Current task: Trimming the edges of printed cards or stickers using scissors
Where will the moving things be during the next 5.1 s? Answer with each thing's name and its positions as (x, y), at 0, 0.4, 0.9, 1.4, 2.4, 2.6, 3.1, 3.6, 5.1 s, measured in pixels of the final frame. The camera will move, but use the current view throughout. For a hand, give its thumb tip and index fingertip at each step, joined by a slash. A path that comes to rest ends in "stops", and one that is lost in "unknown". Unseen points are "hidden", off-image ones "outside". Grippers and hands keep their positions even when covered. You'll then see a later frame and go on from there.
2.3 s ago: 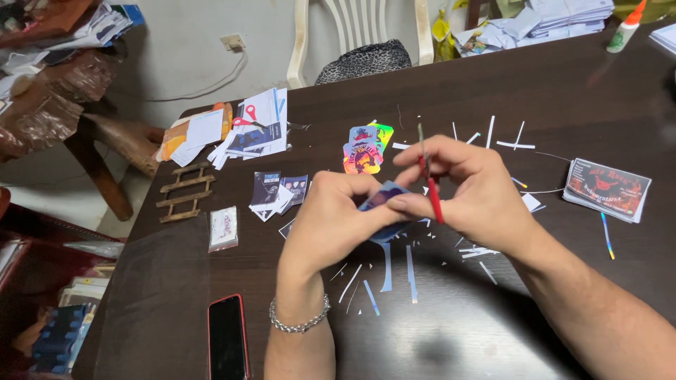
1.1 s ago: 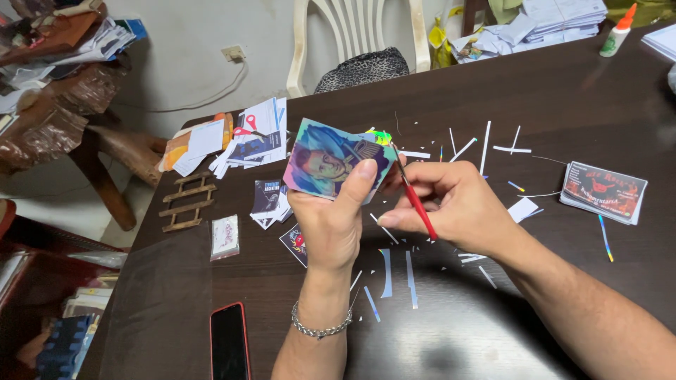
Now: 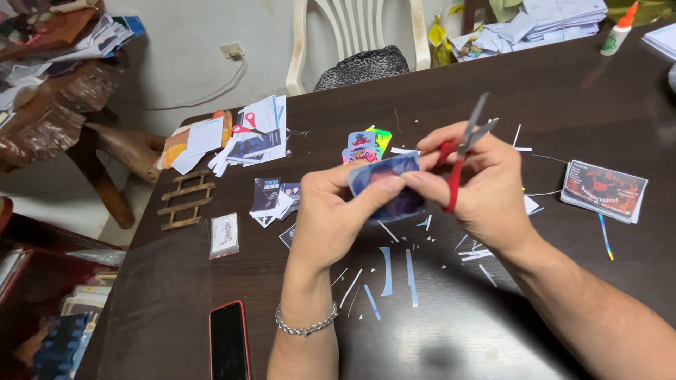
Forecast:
red-handled scissors: (459, 158) (421, 197) (418, 202) (416, 199) (461, 144) (478, 128) (634, 184) (532, 242) (408, 321)
holographic portrait sticker: (384, 185) (342, 186) (351, 190) (350, 190) (393, 157) (389, 154) (333, 120) (337, 119) (372, 166)
left hand: (399, 182)/(396, 195) (357, 169)/(362, 169) (364, 174)/(352, 190) (364, 173)/(350, 191) (360, 165)/(365, 159) (370, 167)/(369, 183) (321, 147)/(324, 155) (328, 133)/(321, 136) (419, 333)/(392, 342)
right hand: (406, 177)/(423, 150) (398, 234)/(386, 197) (393, 232)/(380, 199) (389, 228)/(418, 222) (412, 168)/(431, 141) (426, 152)/(440, 127) (556, 198)/(573, 153) (498, 256)/(502, 235) (491, 300)/(484, 278)

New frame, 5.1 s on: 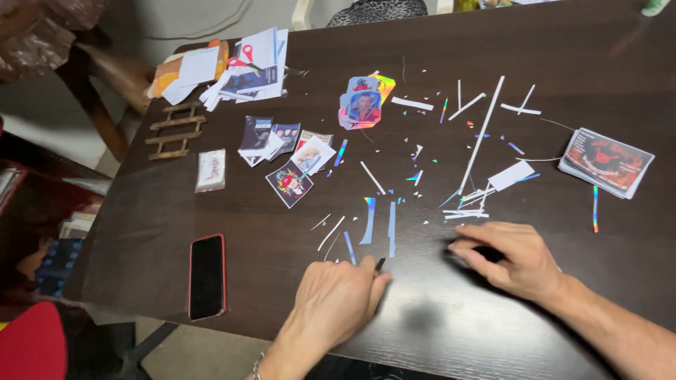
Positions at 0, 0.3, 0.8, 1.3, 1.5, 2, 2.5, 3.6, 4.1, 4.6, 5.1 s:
red-handled scissors: (379, 266) (367, 300) stops
holographic portrait sticker: (363, 106) (363, 106) (369, 97) (372, 116) (375, 112) (366, 99) (399, 140) (458, 246) (448, 247) (451, 279) (460, 271)
stack of holographic stickers: (364, 100) (364, 100) (371, 91) (374, 107) (378, 104) (368, 87) (388, 123) (456, 246) (446, 245) (449, 278) (457, 269)
left hand: (387, 277)/(360, 282) (396, 272)/(365, 262) (381, 113)/(341, 95) (383, 119)/(356, 99) (393, 126)/(366, 109) (371, 96)/(359, 83) (402, 134)/(384, 118) (467, 252)/(443, 221) (455, 258)/(442, 232) (452, 285)/(441, 245) (424, 263)/(427, 264)
right hand: (461, 252)/(459, 230) (462, 241)/(462, 220) (459, 229)/(453, 217) (465, 224)/(460, 214) (464, 224)/(457, 213) (463, 221)/(456, 210) (451, 204)/(470, 159) (459, 278)/(490, 215) (458, 294)/(489, 227) (469, 276)/(462, 264) (475, 259)/(459, 244)

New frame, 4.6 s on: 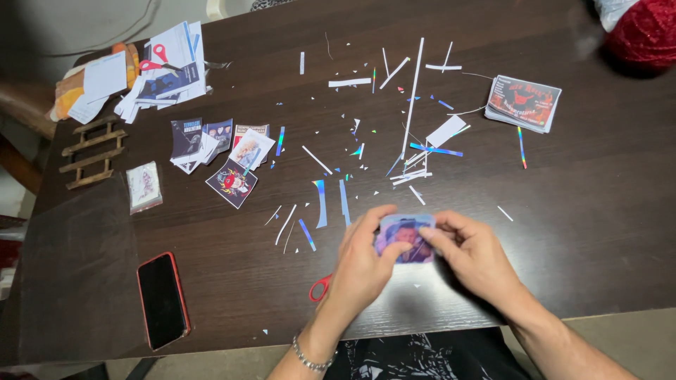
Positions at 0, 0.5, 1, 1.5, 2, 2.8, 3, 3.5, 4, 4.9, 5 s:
stack of holographic stickers: (407, 240) (412, 230) (403, 235) (403, 237) (406, 257) (409, 253) (407, 248) (407, 246) (388, 257) (286, 250) (258, 256)
holographic sticker of a bearded man in a cap: hidden (388, 232) (374, 232) (363, 237) (379, 252) (382, 249) (384, 243) (404, 245) (383, 259) (284, 253) (256, 259)
left hand: (410, 246)/(393, 211) (380, 232)/(383, 232) (360, 224)/(363, 221) (344, 219)/(329, 199) (371, 217)/(361, 202) (356, 246)/(360, 253) (365, 245)/(366, 250) (389, 261)/(358, 239) (402, 291)/(371, 208) (293, 262)/(292, 250) (262, 264)/(268, 263)
right hand: (425, 234)/(417, 224) (426, 216)/(410, 206) (418, 217)/(408, 214) (406, 213)/(401, 219) (390, 238)/(396, 238) (390, 235)/(399, 237) (407, 217)/(401, 227) (402, 225)/(382, 223) (398, 241)/(368, 248) (288, 247)/(277, 250) (272, 265)/(266, 258)

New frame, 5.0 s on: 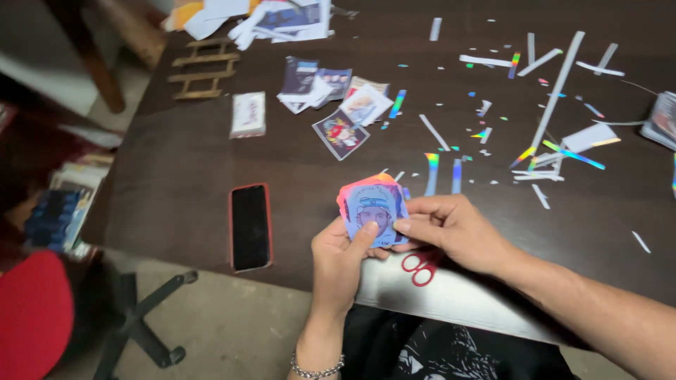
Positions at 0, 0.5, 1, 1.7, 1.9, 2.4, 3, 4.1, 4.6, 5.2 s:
holographic portrait sticker: hidden (346, 217) (352, 211) (359, 203) (351, 198) hidden hidden hidden hidden hidden
stack of holographic stickers: (374, 212) (324, 215) (335, 199) (336, 200) (338, 195) (341, 187) (347, 167) (347, 181) (344, 180) (341, 176)
holographic sticker of a bearded man in a cap: (372, 214) (321, 220) (332, 203) (334, 208) (321, 208) (343, 197) (325, 198) (327, 205) (332, 202) (319, 209)
left hand: (379, 221)/(381, 222) (321, 228)/(318, 223) (330, 215)/(324, 204) (330, 218)/(323, 213) (310, 221)/(306, 218) (335, 205)/(319, 195) (320, 210)/(313, 201) (324, 217)/(323, 216) (327, 211)/(321, 210) (323, 217)/(319, 213)
right hand: (390, 225)/(380, 217) (351, 225)/(342, 214) (362, 200)/(353, 194) (366, 203)/(356, 199) (366, 198)/(357, 192) (365, 194)/(357, 185) (375, 171)/(368, 162) (364, 196)/(364, 177) (362, 196)/(361, 180) (364, 190)/(363, 182)

